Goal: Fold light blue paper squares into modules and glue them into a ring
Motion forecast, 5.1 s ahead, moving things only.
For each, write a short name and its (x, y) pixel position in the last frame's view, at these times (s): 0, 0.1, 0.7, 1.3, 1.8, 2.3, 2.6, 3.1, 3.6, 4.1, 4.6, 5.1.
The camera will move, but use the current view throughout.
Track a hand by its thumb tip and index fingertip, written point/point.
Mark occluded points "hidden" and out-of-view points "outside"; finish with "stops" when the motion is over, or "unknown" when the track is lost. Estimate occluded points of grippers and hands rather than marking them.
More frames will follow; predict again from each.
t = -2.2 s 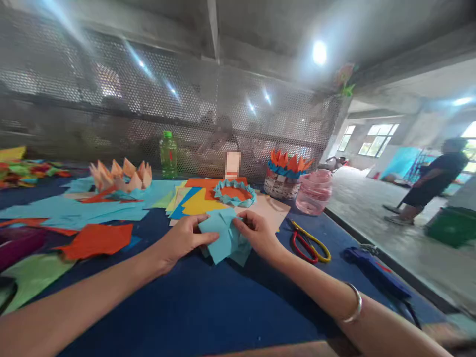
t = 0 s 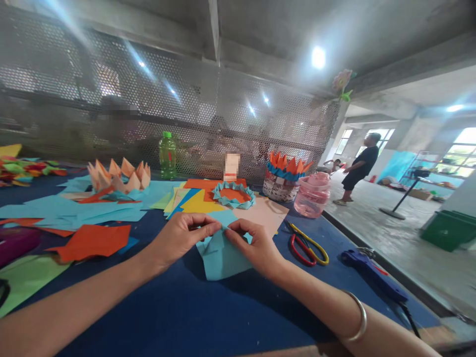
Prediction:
light blue folded paper square: (222, 243) (223, 244) (219, 246) (221, 247) (221, 247) (222, 248) (220, 250) (221, 251) (219, 250) (217, 247) (223, 232) (223, 224)
left hand: (223, 227)/(223, 230) (223, 228)/(222, 230) (222, 229)/(221, 234) (223, 229)/(222, 233) (223, 230)/(223, 234) (223, 232)/(222, 236) (221, 232)/(215, 242) (224, 231)/(215, 244) (223, 227)/(218, 237) (220, 220)/(214, 234) (220, 226)/(217, 230) (221, 229)/(222, 227)
right hand: (227, 231)/(225, 237) (227, 232)/(224, 237) (223, 235)/(222, 242) (223, 236)/(224, 243) (225, 235)/(225, 243) (224, 237)/(225, 244) (221, 240)/(224, 247) (221, 242)/(223, 248) (220, 241)/(220, 246) (221, 238)/(222, 243) (228, 233)/(228, 219) (232, 230)/(238, 208)

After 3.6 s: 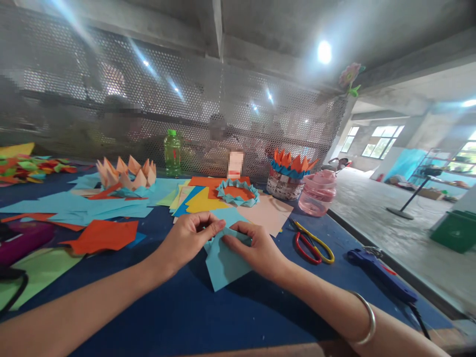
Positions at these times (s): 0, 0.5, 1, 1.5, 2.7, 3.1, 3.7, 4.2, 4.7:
light blue folded paper square: (224, 247) (223, 244) (228, 229) (228, 221) (228, 213) stops
left hand: (228, 224)/(223, 234) (226, 217)/(219, 231) (226, 223)/(222, 227) (226, 226)/(227, 224) (222, 224)/(225, 219) (228, 227)/(229, 222) (227, 226)/(226, 221) stops
right hand: (226, 238)/(225, 243) (226, 235)/(227, 240) (233, 230)/(233, 217) (237, 227)/(243, 205) (234, 230)/(235, 231) (237, 227)/(240, 233) (236, 230)/(242, 222) (228, 231)/(230, 231) (231, 228)/(233, 235)

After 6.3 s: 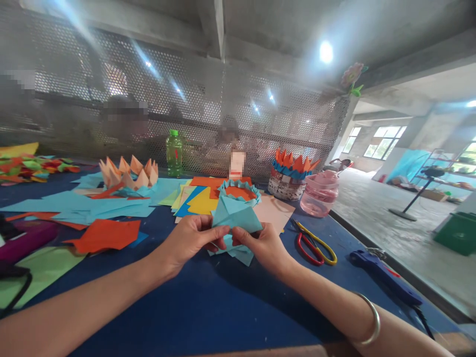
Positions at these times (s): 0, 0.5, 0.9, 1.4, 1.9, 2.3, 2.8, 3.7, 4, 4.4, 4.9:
left hand: (232, 227)/(228, 234) (228, 224)/(218, 235) (232, 231)/(230, 234) (228, 228)/(226, 236) (223, 222)/(215, 230) (230, 228)/(229, 233) (227, 222)/(229, 226) (232, 230)/(238, 224) (235, 232)/(238, 236) (237, 233)/(238, 246) (236, 234)/(237, 244)
right hand: (235, 230)/(234, 239) (232, 232)/(233, 242) (232, 231)/(229, 240) (232, 234)/(229, 242) (231, 233)/(232, 245) (228, 237)/(227, 246) (243, 230)/(231, 228) (236, 227)/(243, 232) stops

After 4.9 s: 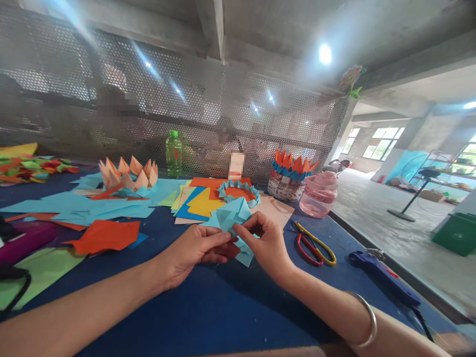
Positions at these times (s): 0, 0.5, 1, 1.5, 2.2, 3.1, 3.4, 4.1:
left hand: (236, 235)/(237, 245) (233, 233)/(236, 241) (233, 229)/(232, 241) (233, 232)/(233, 246) (232, 233)/(226, 249) (227, 225)/(220, 242) (227, 229)/(223, 241) (228, 223)/(223, 239)
right hand: (237, 226)/(245, 232) (236, 227)/(246, 228) (236, 225)/(246, 209) (232, 230)/(241, 213) (231, 230)/(240, 214) (236, 228)/(241, 211) (239, 227)/(245, 208) (244, 224)/(250, 207)

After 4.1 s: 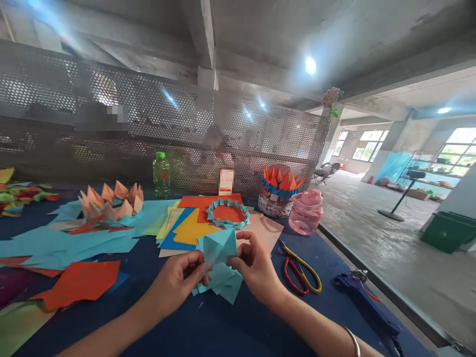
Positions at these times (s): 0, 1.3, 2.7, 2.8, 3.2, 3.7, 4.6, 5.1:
left hand: (213, 262)/(209, 279) (220, 271)/(215, 286) (214, 262)/(216, 261) (216, 264)/(215, 268) (213, 261)/(212, 268) (210, 262)/(217, 250) (213, 265)/(206, 269) (212, 264)/(204, 272)
right hand: (230, 261)/(236, 240) (218, 272)/(227, 248) (218, 274)/(218, 279) (216, 273)/(215, 278) (214, 274)/(212, 288) (218, 274)/(216, 286) (214, 275)/(215, 290) (214, 275)/(211, 292)

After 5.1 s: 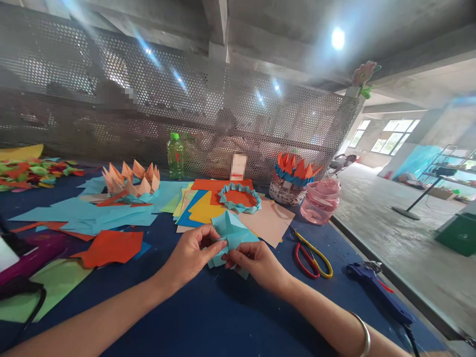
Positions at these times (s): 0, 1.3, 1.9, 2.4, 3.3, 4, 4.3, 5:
left hand: (227, 241)/(219, 247) (228, 243)/(217, 232) (230, 241)/(226, 224) (232, 249)/(226, 255) (229, 240)/(223, 254) (231, 246)/(230, 252) (229, 239)/(228, 247) (232, 243)/(225, 251)
right hand: (229, 251)/(226, 266) (225, 258)/(226, 272) (227, 256)/(230, 271) (225, 259)/(228, 273) (226, 257)/(231, 268) (226, 257)/(232, 268) (242, 235)/(238, 235) (243, 239)/(244, 238)

